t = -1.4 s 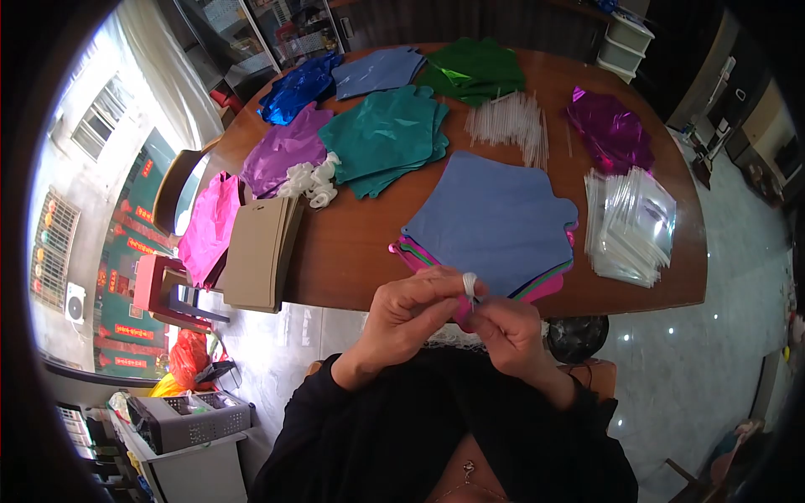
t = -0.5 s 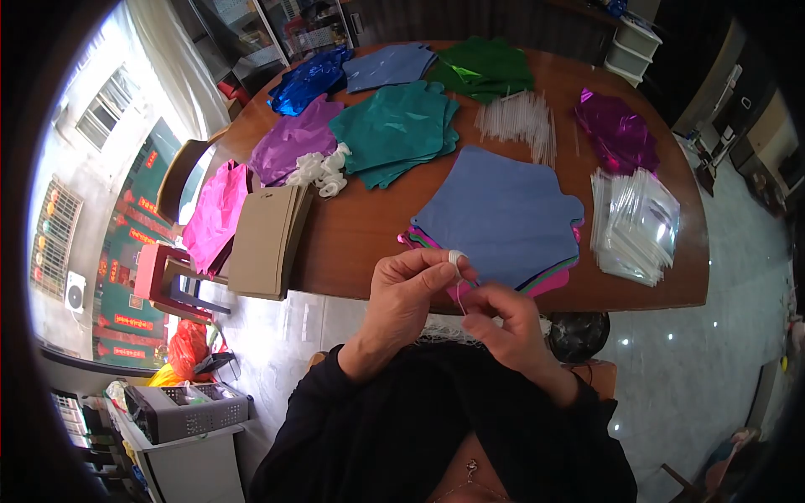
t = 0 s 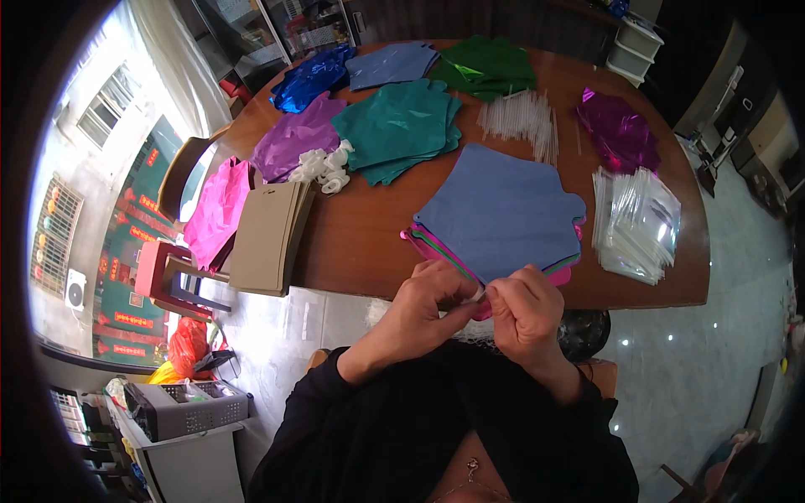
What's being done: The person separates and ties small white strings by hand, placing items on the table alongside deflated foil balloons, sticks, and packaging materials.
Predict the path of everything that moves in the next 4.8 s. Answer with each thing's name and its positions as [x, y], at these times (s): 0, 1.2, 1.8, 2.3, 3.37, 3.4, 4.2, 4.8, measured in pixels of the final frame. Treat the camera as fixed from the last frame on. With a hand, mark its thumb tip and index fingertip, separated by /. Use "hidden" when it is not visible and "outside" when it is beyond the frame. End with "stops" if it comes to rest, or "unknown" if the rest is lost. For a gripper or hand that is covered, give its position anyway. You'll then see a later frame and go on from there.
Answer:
white string coil: [478, 296] [474, 297] hidden hidden [349, 182] stops
left hand: [466, 298]/[475, 297] [466, 294]/[469, 299] [466, 301]/[468, 302] [468, 276]/[468, 274] [344, 187]/[337, 171] [341, 186]/[334, 170] [202, 366]/[294, 466] [197, 435]/[272, 490]
right hand: [493, 287]/[491, 289] [474, 303]/[480, 298] [476, 281]/[476, 282] [476, 281]/[477, 282] [522, 295]/[512, 287] [522, 295]/[513, 287] [515, 352]/[508, 346] [473, 306]/[472, 293]

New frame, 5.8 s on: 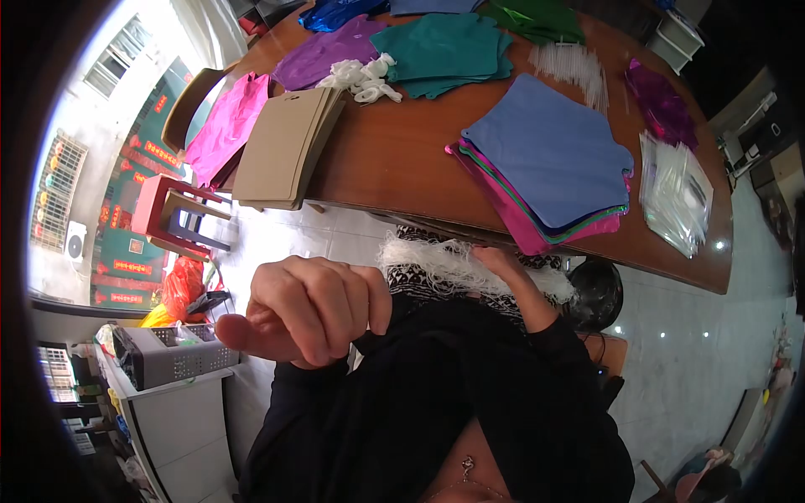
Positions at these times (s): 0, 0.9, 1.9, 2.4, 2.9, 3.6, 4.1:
white string coil: [473, 253] [525, 276] [573, 209] [557, 239] [540, 197] [553, 241] [542, 199]
left hand: [215, 325]/[318, 365] [502, 283]/[509, 279] [575, 234]/[589, 229] [532, 242]/[545, 242] [532, 208]/[547, 210] [532, 239]/[552, 238] [527, 224]/[547, 221]
right hand: [472, 246]/[475, 239] [528, 291]/[526, 288] [554, 249]/[548, 239] [564, 230]/[560, 222] [536, 260]/[531, 265] [554, 249]/[550, 251] [533, 261]/[530, 266]

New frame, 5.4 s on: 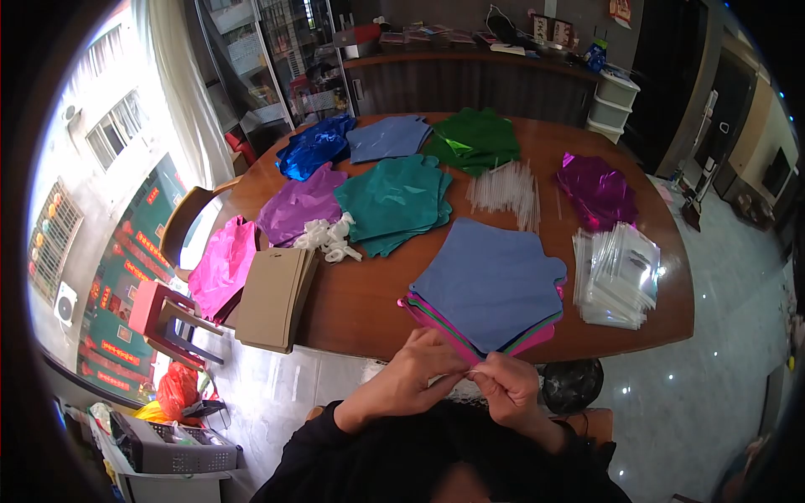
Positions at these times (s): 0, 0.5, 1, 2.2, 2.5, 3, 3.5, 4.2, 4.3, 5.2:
white string coil: [467, 372] [462, 344] [458, 354] [458, 348] [460, 386] [457, 374] [461, 347] [459, 384] [462, 366] [463, 379]
left hand: [448, 367]/[461, 367] [450, 369]/[464, 367] [447, 377]/[464, 370] [445, 371]/[464, 365] [446, 385]/[470, 383] [437, 365]/[455, 363] [441, 366]/[460, 357] [443, 388]/[469, 377] [444, 387]/[468, 375] [445, 388]/[458, 388]

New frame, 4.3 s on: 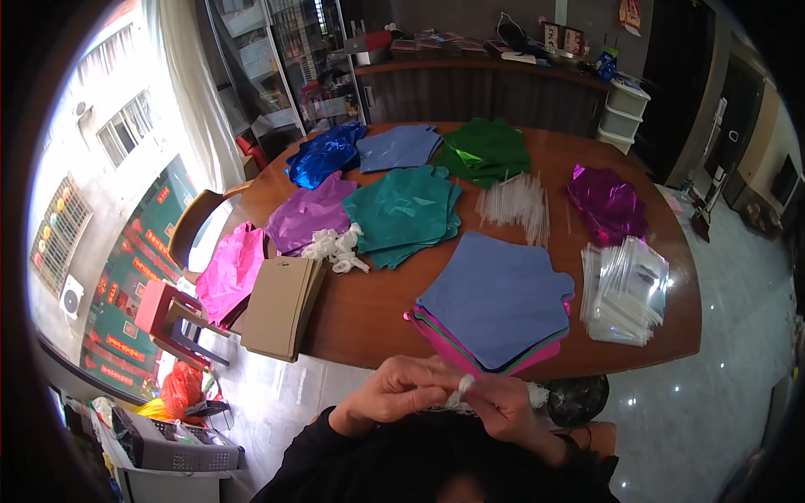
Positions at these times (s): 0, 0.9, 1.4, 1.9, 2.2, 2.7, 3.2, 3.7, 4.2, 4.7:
white string coil: [465, 384] [466, 395] [466, 392] [466, 394] [464, 385] [470, 363] [471, 371] [465, 395] [465, 391] [458, 373]
left hand: [446, 404]/[470, 393] [447, 405]/[461, 405] [451, 407]/[460, 408] [448, 412]/[461, 408] [446, 390]/[463, 382] [452, 390]/[470, 382] [455, 401]/[470, 390] [447, 411]/[466, 405] [450, 392]/[461, 390] [449, 384]/[454, 387]

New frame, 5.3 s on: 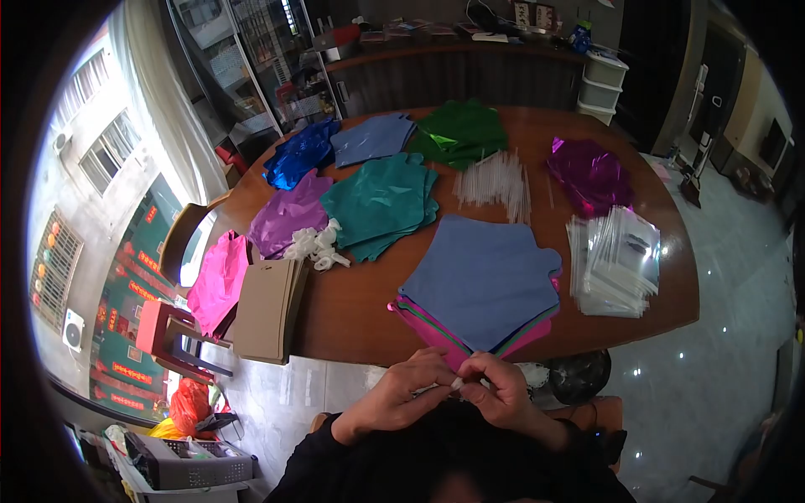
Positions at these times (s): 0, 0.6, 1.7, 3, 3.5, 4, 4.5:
white string coil: [457, 382] [456, 387] [455, 390] [345, 249] stops
white string coil: hidden hidden hidden hidden hidden [431, 376] [447, 397]
left hand: [447, 394]/[455, 393] [451, 398]/[458, 393] [439, 395]/[439, 391] [305, 311]/[309, 295] [327, 372]/[335, 365] [339, 384]/[347, 377] [353, 391]/[360, 383]
right hand: [458, 386]/[460, 380] [451, 392]/[464, 388] [450, 401]/[448, 396] [481, 406]/[478, 402] [472, 385]/[475, 384] [442, 376]/[449, 379] [451, 397]/[454, 397]

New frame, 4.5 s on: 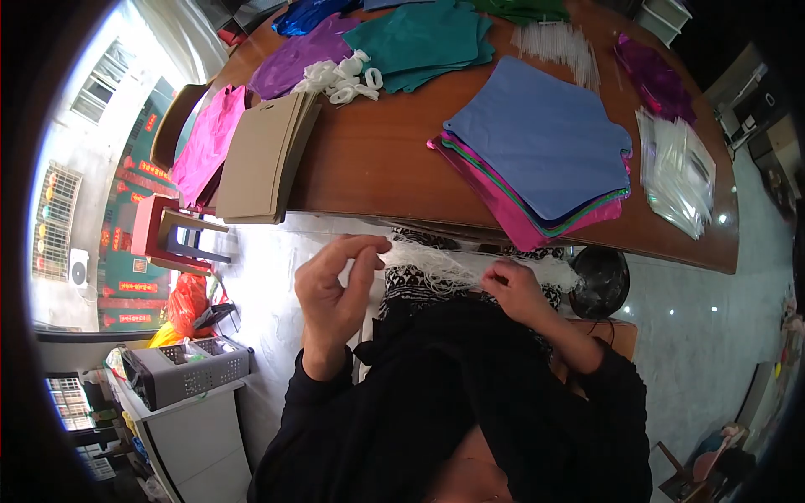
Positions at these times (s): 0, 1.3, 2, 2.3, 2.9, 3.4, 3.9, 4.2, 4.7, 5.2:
white string coil: [479, 279] [527, 244] [537, 247] [528, 250] [504, 256] [510, 264] [494, 213] [500, 221] [493, 229] [506, 273]
left hand: [372, 256]/[383, 243] [499, 233]/[519, 225] [511, 242]/[529, 241] [520, 270]/[542, 265] [495, 279]/[517, 273] [485, 266]/[503, 267] [486, 235]/[503, 227] [491, 239]/[504, 227] [484, 241]/[497, 253] [488, 272]/[511, 281]
right hand: [485, 280]/[487, 281] [539, 259]/[536, 252] [540, 256]/[542, 258] [525, 260]/[524, 260] [511, 271]/[511, 269] [515, 268]/[513, 263] [497, 281]/[495, 282] [505, 273]/[506, 275] [507, 278]/[508, 282] [512, 270]/[511, 271]

